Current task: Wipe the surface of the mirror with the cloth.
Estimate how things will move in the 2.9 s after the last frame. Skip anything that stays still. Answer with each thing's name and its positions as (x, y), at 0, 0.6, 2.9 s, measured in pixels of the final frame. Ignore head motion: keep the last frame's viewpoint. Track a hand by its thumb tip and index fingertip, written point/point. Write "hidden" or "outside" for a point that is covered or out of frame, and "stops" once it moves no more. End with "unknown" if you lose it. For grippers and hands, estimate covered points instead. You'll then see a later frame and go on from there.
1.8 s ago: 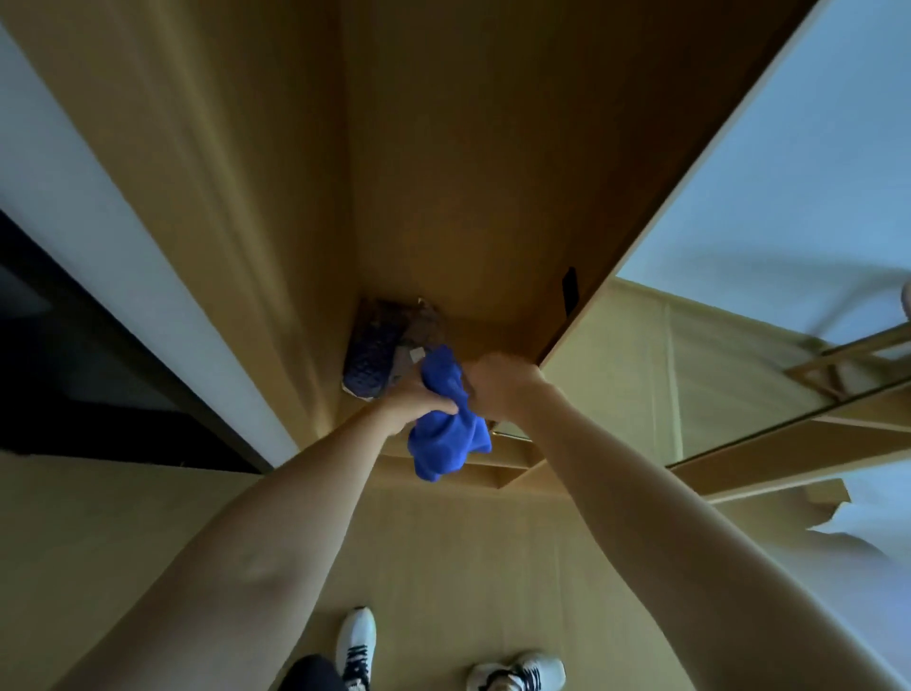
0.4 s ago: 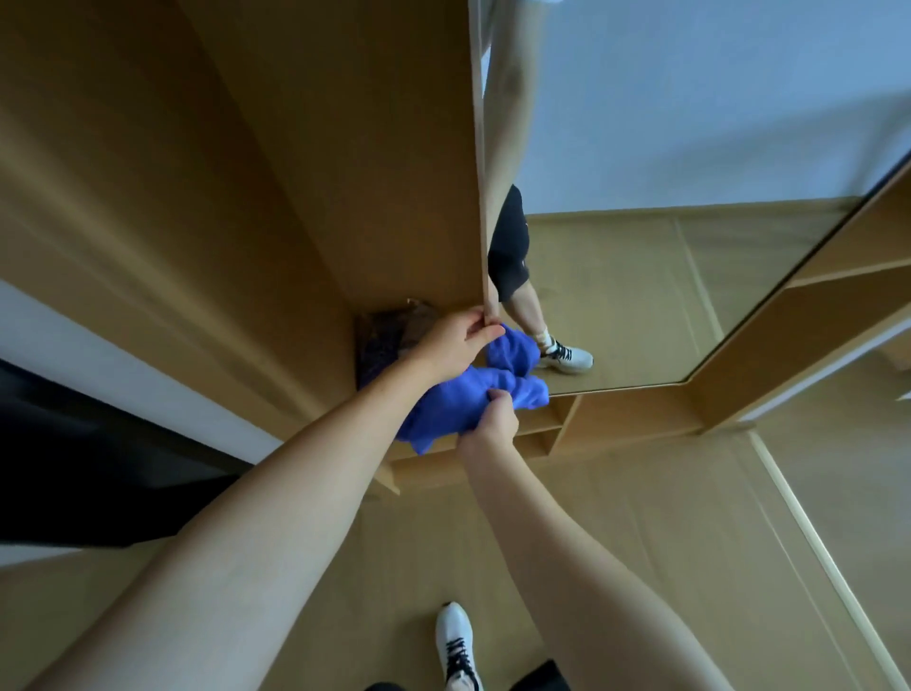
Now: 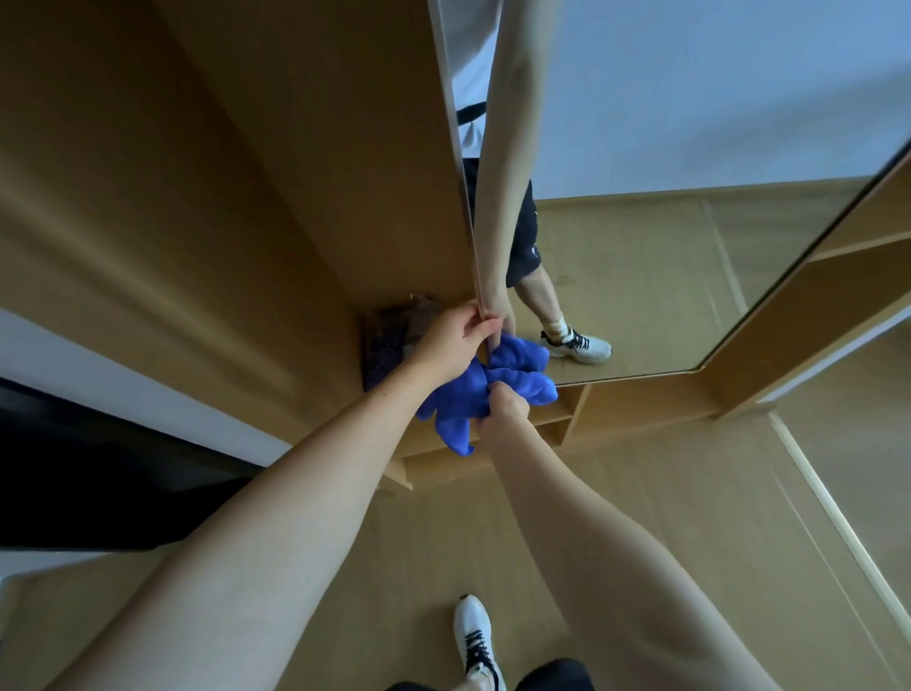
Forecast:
blue cloth: (477, 398) (478, 397) (512, 399)
left hand: (495, 319)/(499, 322) (490, 319)/(491, 325) (485, 336)/(477, 333)
right hand: (490, 382)/(480, 386) (479, 381)/(474, 381) (527, 385)/(524, 386)

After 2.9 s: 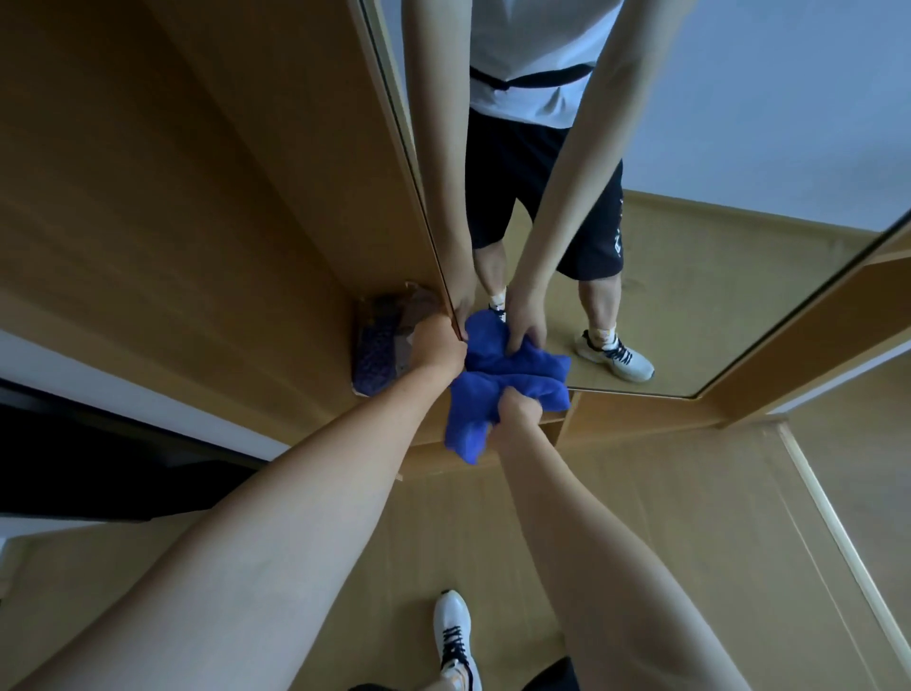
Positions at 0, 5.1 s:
blue cloth: (491, 403) (628, 402)
full-length framed mirror: (619, 178) (526, 176)
left hand: (460, 336)/(453, 332) (545, 402)/(531, 393)
right hand: (506, 390)/(506, 390) (606, 426)/(635, 409)

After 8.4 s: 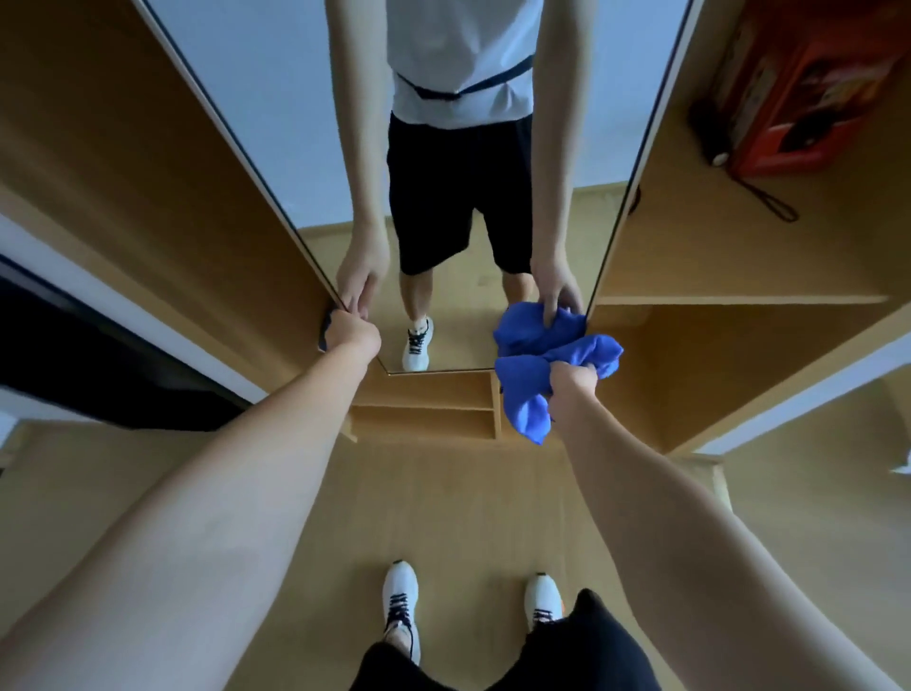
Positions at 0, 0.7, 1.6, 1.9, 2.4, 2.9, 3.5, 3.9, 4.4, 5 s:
blue cloth: (548, 375) (573, 298) (562, 332) (558, 354) (563, 327) (558, 360) (584, 275) (579, 301) (562, 354) (569, 314)
full-length framed mirror: (448, 157) outside hidden hidden hidden hidden hidden hidden hidden hidden
left hand: (363, 316)/(351, 324) (315, 244)/(306, 246) (381, 339)/(358, 326) (415, 362)/(404, 354) (451, 357)/(449, 353) (467, 378)/(471, 386) (473, 303)/(476, 315) (474, 318)/(476, 334) (483, 358)/(491, 369) (480, 312)/(481, 329)
right hand: (555, 364)/(556, 365) (579, 264)/(602, 255) (574, 326)/(577, 327) (575, 346)/(572, 358) (585, 307)/(590, 309) (567, 352)/(570, 354) (616, 224)/(613, 236) (599, 275)/(602, 282) (570, 345)/(572, 350) (588, 280)/(596, 285)

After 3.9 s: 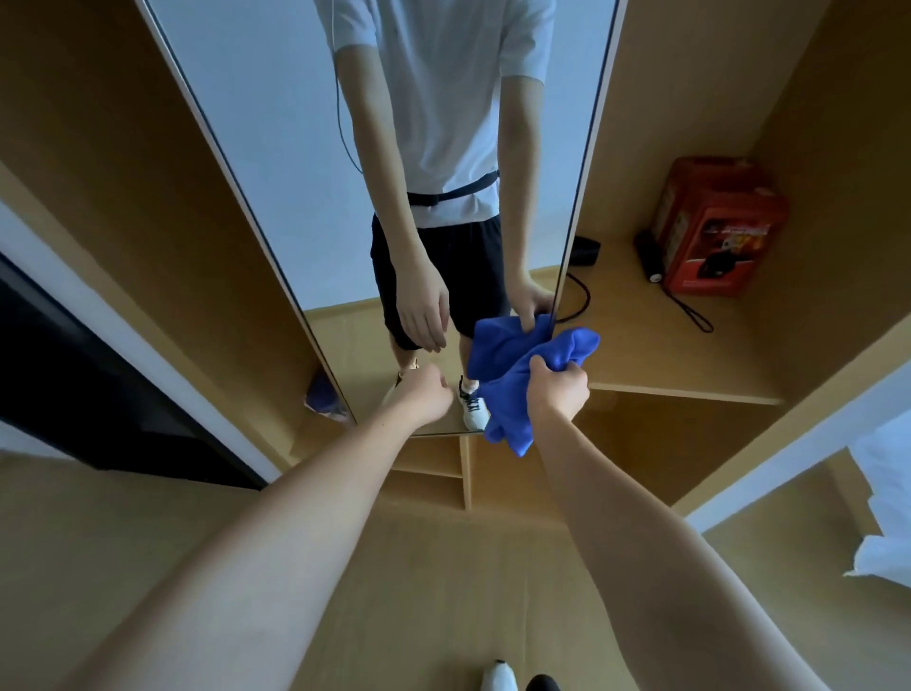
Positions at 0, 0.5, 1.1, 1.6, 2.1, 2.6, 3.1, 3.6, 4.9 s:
blue cloth: (527, 380) (519, 425) (518, 390) (540, 263) (544, 275) (546, 273) (557, 269) (562, 252) (619, 30)
left hand: (440, 387)/(441, 400) (448, 422)/(454, 432) (444, 382)/(444, 396) (442, 223)/(456, 240) (454, 164)/(464, 190) (488, 157)/(493, 177) (498, 148)/(509, 166) (496, 135)/(500, 158) outside
right hand: (543, 361)/(546, 367) (525, 418)/(528, 423) (533, 364)/(541, 368) (560, 211)/(572, 221) (565, 228)/(576, 237) (570, 233)/(585, 231) (578, 232)/(588, 231) (580, 209)/(596, 204) outside

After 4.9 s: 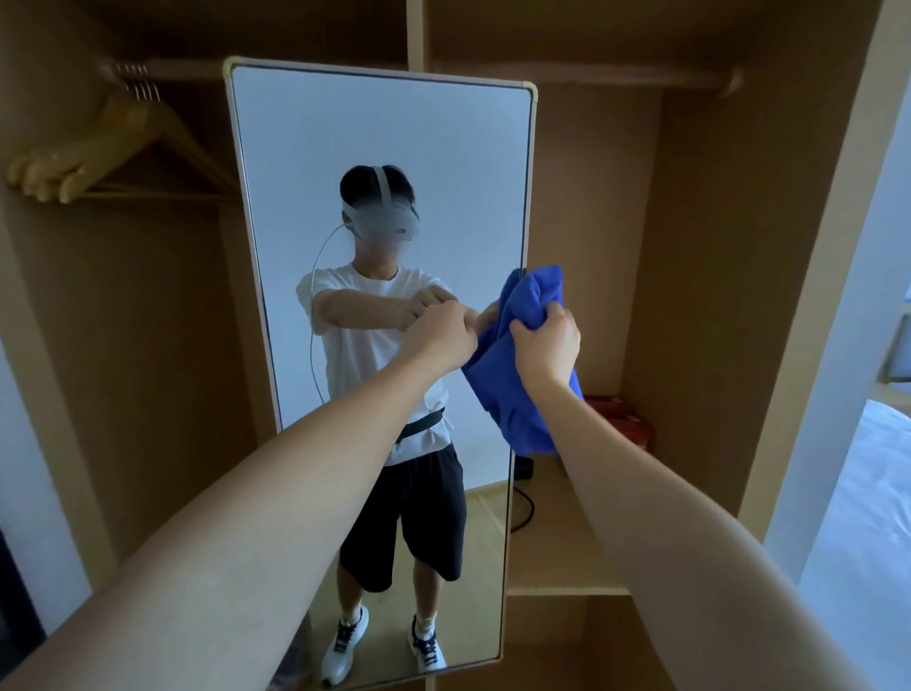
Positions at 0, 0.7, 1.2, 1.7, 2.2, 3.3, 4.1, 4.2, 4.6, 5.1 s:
blue cloth: (521, 356) (524, 306) (527, 285) (530, 244) (531, 222) (533, 170) (532, 135) (538, 138) (516, 151) (472, 149)
full-length framed mirror: (390, 392) (390, 392) (390, 392) (390, 392) (390, 392) (390, 392) (405, 355) (398, 353) (384, 341) (366, 347)
left hand: (463, 324)/(470, 337) (463, 282)/(455, 299) (457, 257)/(451, 270) (451, 235)/(449, 244) (440, 217)/(440, 225) (440, 170)/(432, 167) (396, 102)/(392, 79) (361, 100)/(361, 72) (244, 88)/(261, 59) (253, 85)/(260, 69)
right hand: (524, 324)/(532, 325) (526, 277)/(535, 278) (526, 252)/(536, 252) (530, 201)/(544, 201) (533, 180)/(547, 179) (519, 126)/(536, 111) (506, 113)/(513, 95) (511, 101)/(522, 87) (509, 85)/(531, 78) (444, 99)/(464, 88)

